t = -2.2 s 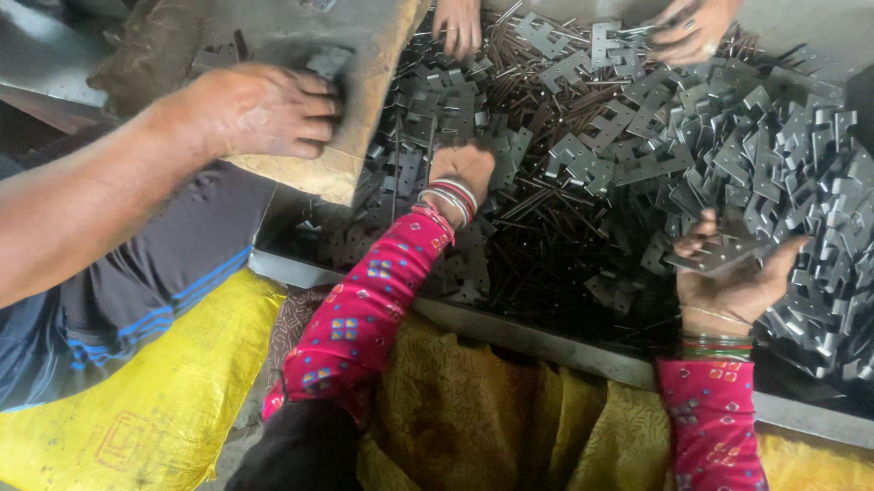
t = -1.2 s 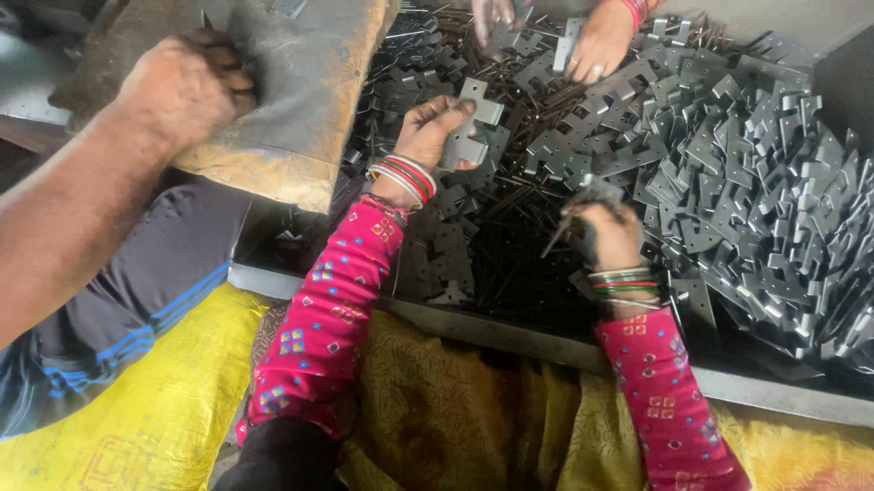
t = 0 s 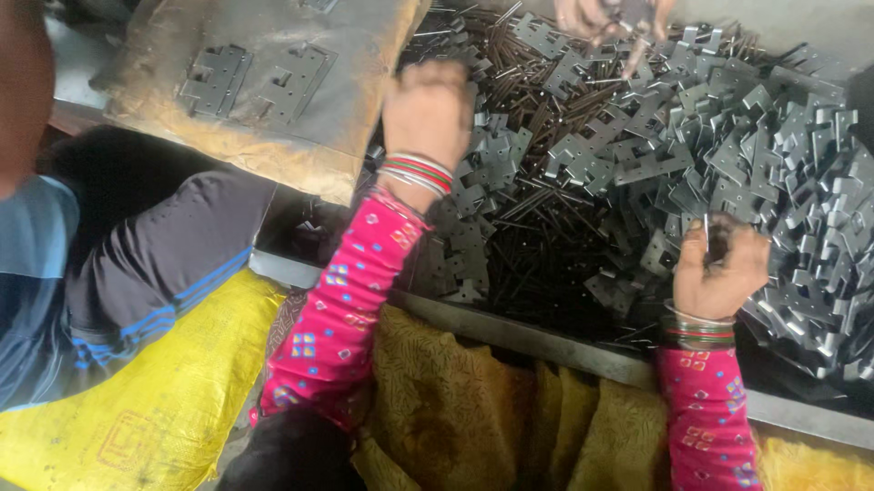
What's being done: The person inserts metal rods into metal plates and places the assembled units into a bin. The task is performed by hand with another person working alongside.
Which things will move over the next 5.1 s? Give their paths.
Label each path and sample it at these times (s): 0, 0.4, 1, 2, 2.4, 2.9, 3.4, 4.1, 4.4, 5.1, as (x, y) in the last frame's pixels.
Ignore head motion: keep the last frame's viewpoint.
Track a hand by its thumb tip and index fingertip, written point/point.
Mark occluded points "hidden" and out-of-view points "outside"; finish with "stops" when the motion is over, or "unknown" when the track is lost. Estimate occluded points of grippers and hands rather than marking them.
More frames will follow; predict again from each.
notched steel hinge plate: (716, 239) (710, 209) (554, 225) (544, 134) (288, 69) (273, 81) hidden hidden hidden hidden
notched steel hinge plate: hidden (465, 143) (554, 175) (537, 134) (407, 110) (256, 81) hidden hidden hidden hidden
notched steel hinge plate: hidden hidden hidden hidden (731, 215) (698, 234) (615, 224) (696, 233) (610, 230) (317, 71)
notched steel hinge plate: hidden hidden hidden hidden hidden (473, 155) (523, 141) (515, 121) (593, 228) hidden
left hand: (459, 98)/(454, 83) (476, 179)/(477, 170) (537, 183)/(539, 162) (512, 166)/(522, 129) (270, 77)/(268, 59) (483, 190)/(483, 190) (530, 154)/(518, 138) (511, 102)/(512, 107) (612, 247)/(592, 202) (298, 75)/(291, 47)
right hand: (693, 236)/(704, 231) (714, 248)/(711, 225) (540, 257)/(553, 240) (697, 223)/(722, 214) (710, 233)/(730, 223) (753, 227)/(742, 219) (593, 212)/(601, 220) (741, 195)/(716, 198) (643, 212)/(614, 219) (720, 247)/(737, 232)

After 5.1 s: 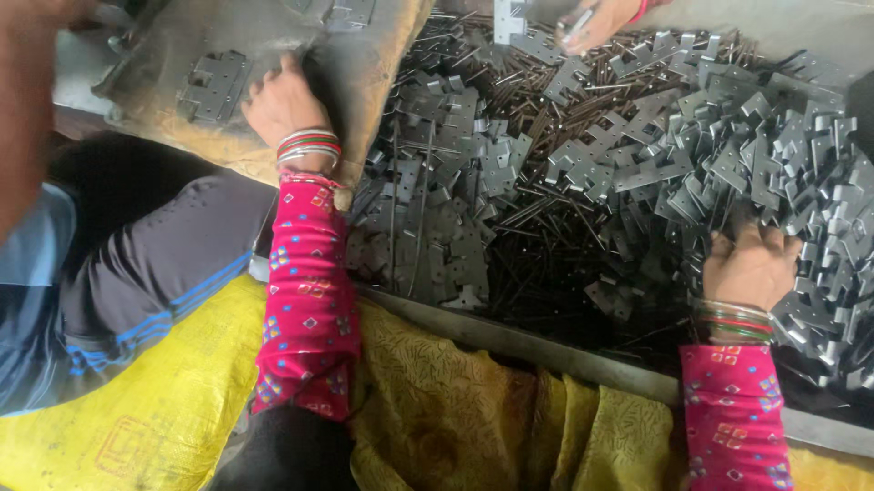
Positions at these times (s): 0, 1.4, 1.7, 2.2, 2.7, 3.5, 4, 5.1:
notched steel hinge plate: (314, 71) (297, 88) (297, 88) hidden hidden hidden hidden hidden
notched steel hinge plate: (744, 221) (585, 190) (680, 250) (683, 233) (296, 68) (278, 85) (278, 85) hidden
notched steel hinge plate: hidden (531, 137) (522, 112) (588, 198) (453, 151) (256, 84) (256, 84) hidden
thin metal rod: hidden (576, 204) (670, 235) hidden hidden hidden hidden hidden
notched steel hinge plate: hidden hidden hidden hidden (717, 219) (671, 238) (614, 185) (468, 95)
notched steel hinge plate: hidden hidden hidden hidden hidden (459, 127) (523, 139) (454, 95)
left hand: (295, 75)/(288, 47) (501, 102)/(511, 107) (518, 133)/(519, 100) (572, 209)/(584, 181) (287, 84)/(279, 61) (471, 159)/(472, 164) (522, 129)/(524, 129) (467, 136)/(474, 107)
right hand: (720, 244)/(737, 230) (579, 214)/(584, 200) (705, 210)/(692, 209) (659, 232)/(693, 228) (686, 243)/(718, 242) (669, 221)/(661, 218) (592, 208)/(610, 196) (643, 232)/(637, 220)

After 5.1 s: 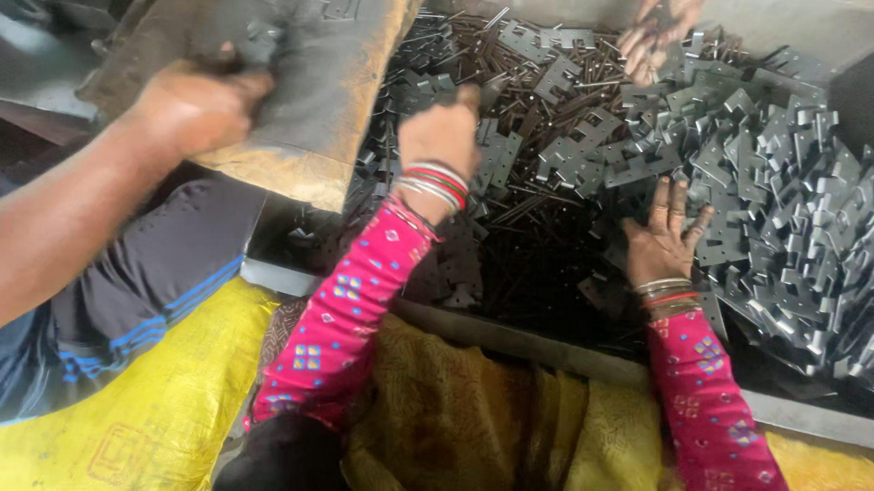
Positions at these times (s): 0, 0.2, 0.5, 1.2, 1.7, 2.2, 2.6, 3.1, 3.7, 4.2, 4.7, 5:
notched steel hinge plate: (457, 98) (314, 57) (277, 94) (277, 94) (277, 94) (277, 94) hidden hidden hidden hidden hidden hidden
notched steel hinge plate: (444, 98) (369, 95) (255, 90) (255, 90) (255, 90) (255, 90) hidden hidden hidden hidden hidden hidden
notched steel hinge plate: hidden hidden (677, 213) (604, 204) (570, 210) (664, 245) (620, 231) (290, 72) (273, 93) stops
notched steel hinge plate: hidden hidden hidden (499, 150) (522, 210) (544, 164) (572, 196) (429, 149) (251, 89) stops
notched steel hinge plate: hidden hidden hidden hidden hidden hidden hidden (715, 176) (654, 174) (563, 212) (660, 227) (596, 228)
notched steel hinge plate: hidden hidden hidden hidden hidden hidden hidden hidden (489, 156) (504, 153) (503, 138) (581, 233)
left hand: (457, 138)/(463, 110) (298, 74)/(295, 50) (404, 106)/(393, 65) (502, 185)/(503, 184) (528, 241)/(527, 224) (543, 164)/(546, 157) (550, 221)/(552, 193) (273, 92)/(265, 62) (496, 198)/(499, 171) (506, 169)/(498, 160) (498, 125)/(503, 123) (593, 250)/(588, 211)
right hand: (629, 231)/(623, 220) (636, 238)/(631, 230) (632, 241)/(638, 232) (594, 206)/(592, 200) (566, 219)/(573, 207) (680, 203)/(667, 195) (600, 230)/(616, 216) (688, 189)/(722, 178) (682, 206)/(682, 200) (564, 226)/(570, 213) (692, 190)/(670, 196) (626, 204)/(590, 204)

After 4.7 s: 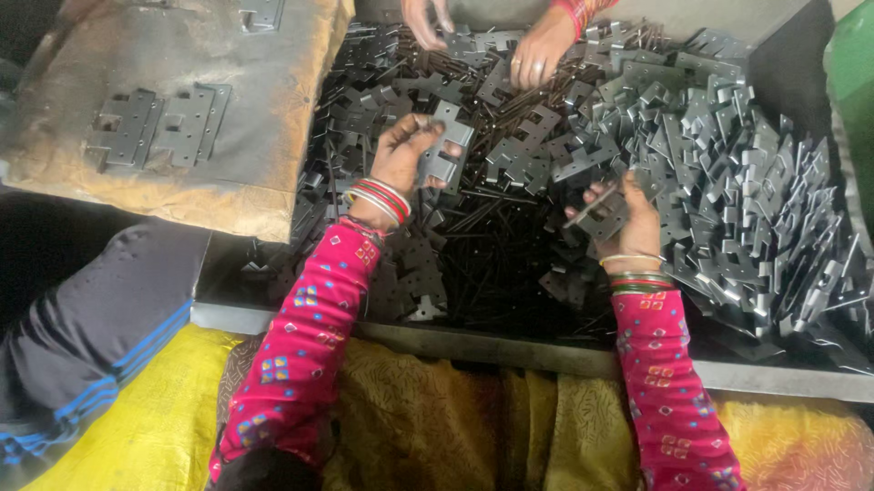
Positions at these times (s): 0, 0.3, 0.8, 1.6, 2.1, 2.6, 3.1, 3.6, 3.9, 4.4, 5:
notched steel hinge plate: (605, 214) (545, 222) (345, 100) (211, 117) hidden hidden hidden hidden hidden hidden hidden
notched steel hinge plate: (445, 146) (532, 230) (406, 189) (186, 117) hidden hidden hidden hidden hidden hidden hidden
notched steel hinge plate: hidden hidden (658, 181) (713, 212) (510, 205) (602, 219) (577, 221) (307, 92) (206, 106) (206, 134) (206, 134)
notched steel hinge plate: hidden hidden hidden (394, 127) (421, 148) (456, 129) (527, 210) (294, 96) (253, 109) (182, 132) (182, 132)
notched steel hinge plate: hidden hidden hidden hidden hidden hidden hidden (643, 216) (660, 216) (666, 244) (465, 260)
notched steel hinge plate: hidden hidden hidden hidden hidden hidden hidden hidden hidden (386, 156) (415, 196)
left hand: (435, 135)/(440, 133) (543, 245)/(533, 208) (361, 139)/(365, 101) (412, 168)/(414, 162) (417, 161)/(421, 158) (430, 160)/(443, 120) (509, 234)/(511, 202) (316, 126)/(320, 107) (211, 114)/(187, 81) (391, 188)/(392, 192) (428, 233)/(425, 232)
right hand: (625, 177)/(608, 185) (567, 198)/(535, 201) (629, 201)/(659, 186) (718, 223)/(708, 217) (506, 215)/(517, 207) (617, 180)/(609, 184) (562, 223)/(576, 212) (621, 212)/(635, 220) (655, 214)/(654, 221) (718, 209)/(690, 214) (464, 274)/(466, 254)

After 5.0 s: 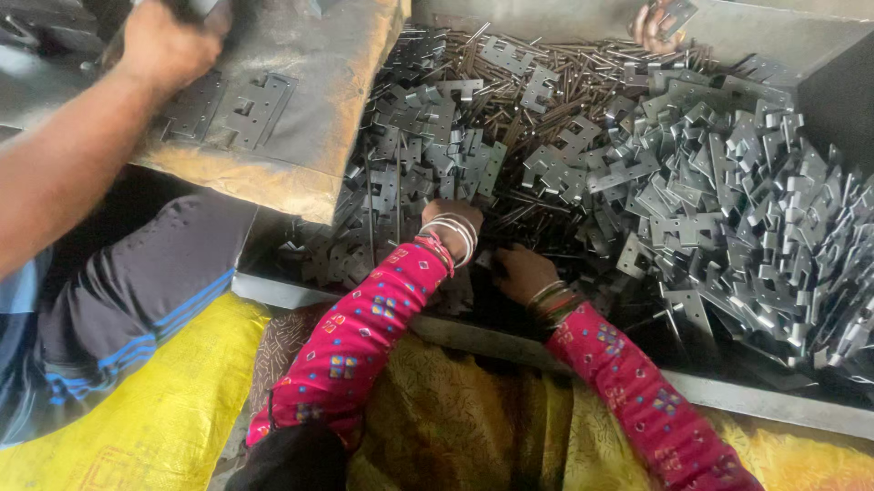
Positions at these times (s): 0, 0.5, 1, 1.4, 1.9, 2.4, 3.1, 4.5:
notched steel hinge plate: (500, 262) (630, 259) (638, 260) (605, 264) (567, 227) (482, 137) (273, 114) (273, 114)
notched steel hinge plate: (457, 194) (517, 203) (549, 242) (532, 198) (549, 221) (434, 178) (251, 111) (251, 111)
thin metal rod: hidden (620, 244) (625, 248) (588, 253) hidden hidden hidden hidden
notched steel hinge plate: hidden hidden hidden hidden hidden hidden (685, 282) (560, 298)
left hand: (465, 231)/(462, 230) (513, 202)/(519, 177) (530, 235)/(535, 238) (543, 189)/(540, 169) (547, 227)/(558, 203) (468, 164)/(482, 114) (439, 143)/(439, 116) (527, 195)/(523, 179)
right hand: (497, 275)/(501, 256) (649, 228)/(628, 212) (658, 229)/(649, 218) (622, 233)/(604, 219) (653, 251)/(688, 236) (653, 288)/(676, 271) (675, 279)/(685, 281) (535, 318)/(563, 309)

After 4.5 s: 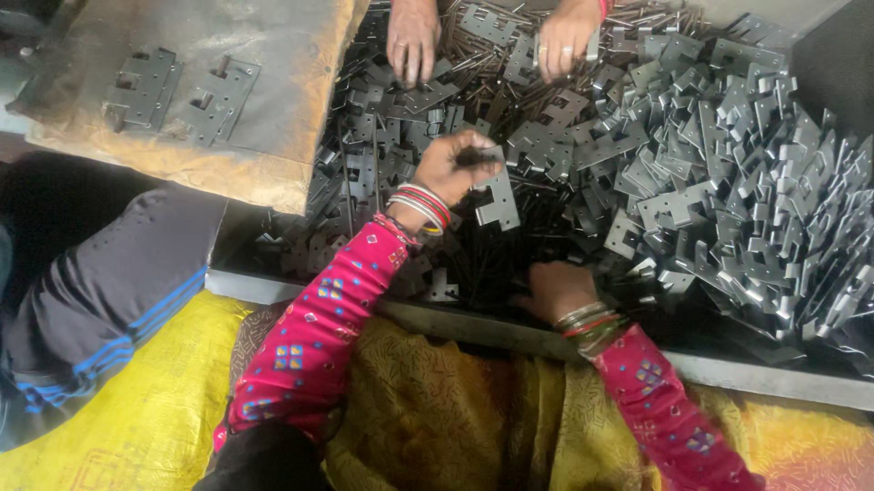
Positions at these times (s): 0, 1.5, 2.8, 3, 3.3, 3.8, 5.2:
notched steel hinge plate: (544, 273) (262, 53) (266, 86) (266, 86) hidden hidden hidden
notched steel hinge plate: (494, 188) (247, 56) (244, 84) (244, 84) hidden hidden hidden
notched steel hinge plate: hidden hidden (546, 275) (644, 252) (609, 264) (614, 265) (238, 68)
notched steel hinge plate: hidden hidden (481, 209) (471, 177) (501, 203) (521, 146) hidden
thin metal rod: hidden hidden (547, 282) (594, 273) (583, 266) (588, 267) hidden
left hand: (503, 169)/(498, 152) (256, 68)/(236, 32) (481, 189)/(484, 187) (459, 142)/(465, 143) (510, 190)/(502, 183) (503, 162)/(505, 127) (237, 101)/(222, 58)
right hand: (519, 295)/(547, 284) (571, 305)/(580, 277) (539, 291)/(542, 275) (629, 241)/(627, 237) (601, 243)/(587, 236) (607, 245)/(587, 229) (635, 259)/(637, 249)

